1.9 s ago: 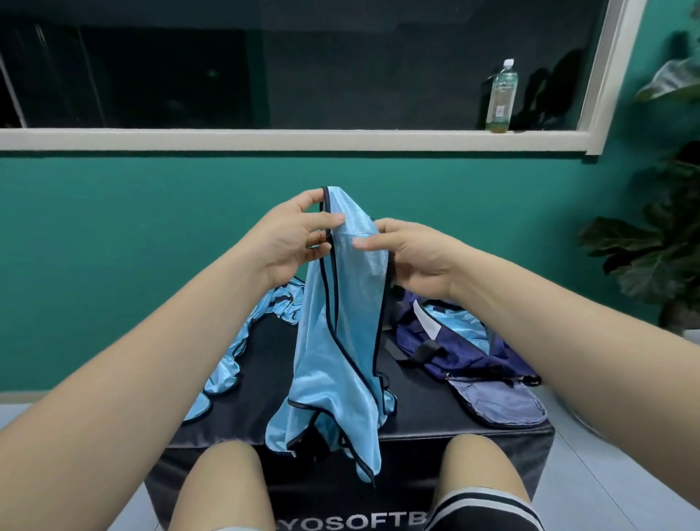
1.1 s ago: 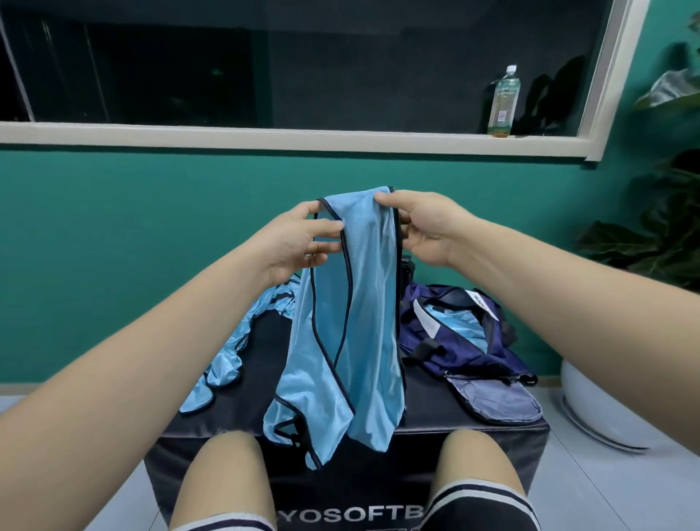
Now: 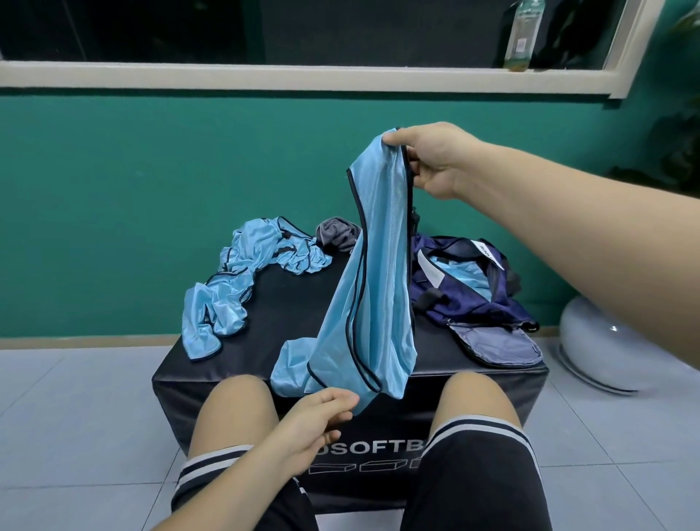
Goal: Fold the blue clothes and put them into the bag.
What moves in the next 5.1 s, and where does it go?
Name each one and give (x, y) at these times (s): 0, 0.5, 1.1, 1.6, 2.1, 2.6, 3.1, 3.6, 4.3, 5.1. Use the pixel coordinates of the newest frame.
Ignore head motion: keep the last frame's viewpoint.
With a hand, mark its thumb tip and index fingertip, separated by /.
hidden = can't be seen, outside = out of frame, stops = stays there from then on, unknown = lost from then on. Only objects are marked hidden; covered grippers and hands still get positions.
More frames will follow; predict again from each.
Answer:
light blue sports bib with black trim: (367, 290) (368, 295) (367, 288) (346, 296) (345, 268) (325, 257) (345, 296) (347, 304) (340, 321) (339, 327)
left hand: (357, 397)/(356, 401) (363, 406)/(356, 408) (285, 349)/(277, 335) (226, 244)/(226, 231) (157, 71)/(158, 82) outside (242, 110)/(237, 123) (278, 171)/(269, 177) (284, 215)/(276, 219) (297, 246)/(292, 241)
right hand: (381, 143)/(384, 144) (386, 141)/(388, 143) (392, 137)/(395, 139) (414, 91)/(422, 93) (486, 4)/(493, 13) outside (439, 99)/(451, 98) (415, 171)/(422, 169) (388, 212)/(393, 207) (371, 247)/(374, 236)

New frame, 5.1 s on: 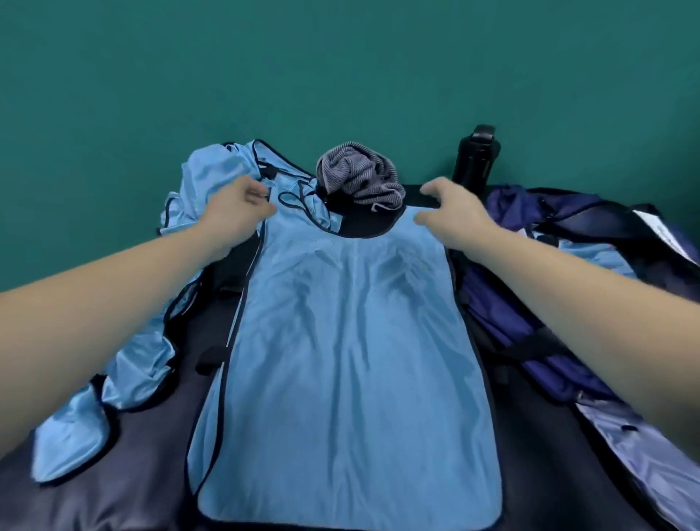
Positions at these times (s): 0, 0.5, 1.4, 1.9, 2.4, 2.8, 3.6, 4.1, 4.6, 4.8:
light blue sports bib with black trim: (350, 367) (351, 361) (342, 355) (337, 342) (337, 339) (347, 332) (348, 335) (341, 357) (336, 428) (338, 435)
left hand: (275, 206)/(266, 196) (291, 416)/(299, 367) (270, 286)/(274, 282) (281, 206)/(286, 211) (276, 190)/(286, 177) (294, 194)/(292, 183) (284, 185)/(276, 186) (259, 193)/(245, 194) (217, 350)/(205, 351) (208, 434)/(197, 436)
right hand: (418, 214)/(425, 189) (372, 383)/(383, 339) (382, 341)/(394, 345) (381, 335)/(391, 344) (381, 302)/(392, 308) (404, 216)/(405, 209) (410, 199)/(414, 196) (430, 205)/(430, 198) (451, 366)/(447, 358) (457, 454)/(445, 437)

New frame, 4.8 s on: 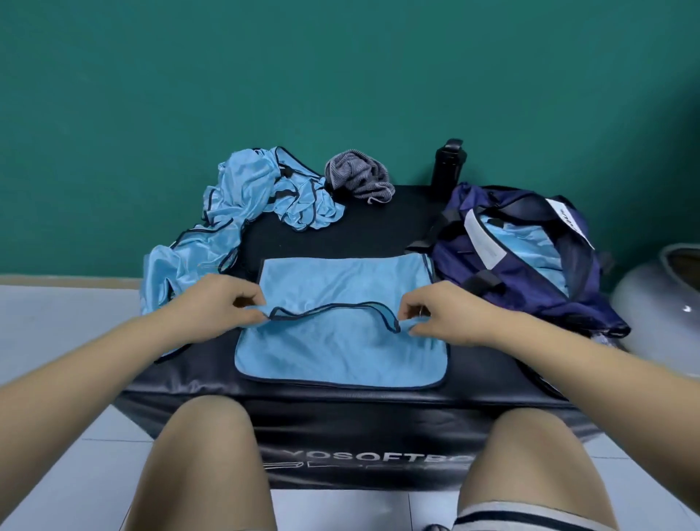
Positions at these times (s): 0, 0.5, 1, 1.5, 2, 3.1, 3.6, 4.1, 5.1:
light blue sports bib with black trim: (342, 321) (343, 322) (342, 322) (344, 322) (337, 321) (338, 297) (336, 289) (338, 288) (342, 319)
left hand: (263, 319)/(258, 318) (255, 383)/(251, 368) (265, 321)/(270, 315) (262, 292)/(247, 293) (268, 273)/(262, 271) (337, 251)/(335, 234) (320, 371)/(316, 359) (299, 362)/(298, 357) (271, 360)/(273, 355)
right hand: (414, 333)/(408, 325) (415, 377)/(401, 369) (413, 335)/(409, 334) (431, 321)/(449, 315) (416, 349)/(428, 353) (398, 340)/(384, 312) (408, 342)/(400, 339) (394, 345)/(397, 333) (414, 353)/(403, 328)

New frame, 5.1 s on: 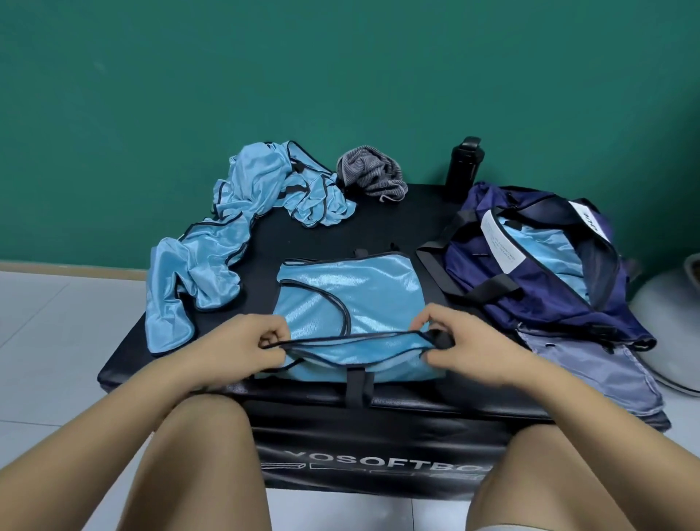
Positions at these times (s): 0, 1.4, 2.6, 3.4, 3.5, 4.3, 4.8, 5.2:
light blue sports bib with black trim: (352, 320) (348, 296) (351, 295) (351, 290) (352, 291) (358, 304) (384, 310) (380, 309)
left hand: (277, 359)/(279, 354) (344, 296)/(341, 285) (334, 274)/(330, 252) (329, 277)/(334, 270) (323, 275)/(330, 260) (314, 307)/(309, 306) (349, 337)/(340, 339) (392, 388)/(390, 354)
right hand: (427, 359)/(415, 331) (371, 293)/(375, 288) (361, 299)/(374, 259) (368, 311)/(371, 305) (372, 327)/(372, 320) (429, 285)/(414, 282) (429, 275)/(408, 265) (405, 314)/(393, 309)

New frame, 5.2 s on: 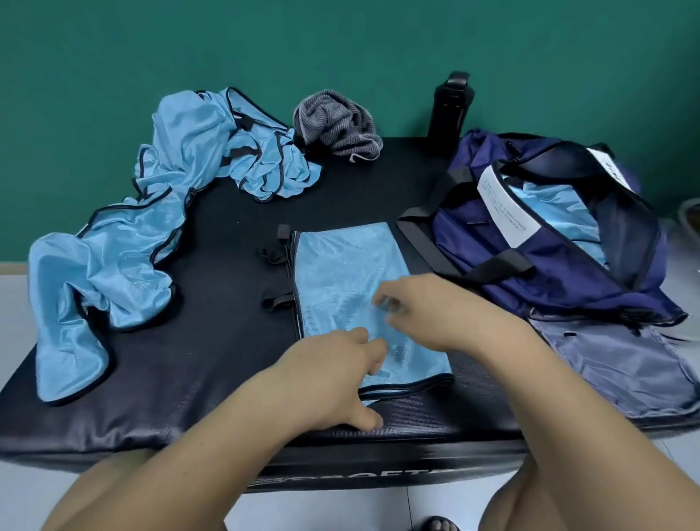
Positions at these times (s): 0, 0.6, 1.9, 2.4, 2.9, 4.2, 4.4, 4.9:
light blue sports bib with black trim: (359, 307) (353, 301) (350, 282) (354, 307) (345, 300) (346, 298) (349, 295) (343, 291)
left hand: (380, 416)/(374, 369) (357, 385)/(364, 369) (324, 328)/(318, 322) (326, 293)/(305, 304) (306, 308)/(296, 274) (276, 303)/(280, 273) (342, 326)/(351, 301) (344, 327)/(361, 317)
right hand: (391, 311)/(375, 305) (368, 383)/(370, 351) (413, 323)/(414, 322) (404, 283)/(416, 305) (397, 279)/(416, 297) (409, 279)/(414, 268) (385, 284)/(394, 258) (372, 282)/(378, 247)

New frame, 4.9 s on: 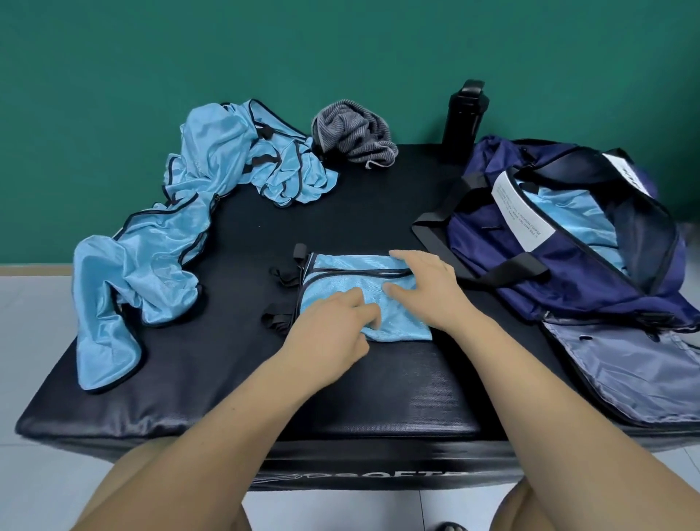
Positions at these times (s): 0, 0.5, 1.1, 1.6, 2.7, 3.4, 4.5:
left hand: (361, 327)/(377, 318) (300, 302)/(319, 300) (327, 366)/(330, 338) (332, 357)/(332, 343) (326, 290)/(333, 289) (318, 281)/(300, 302) (318, 272)/(308, 284)
right hand: (387, 285)/(393, 251) (385, 330)/(393, 290) (361, 345)/(349, 334) (340, 370)/(342, 332) (384, 290)/(387, 282) (396, 272)/(418, 290) (405, 279)/(409, 261)

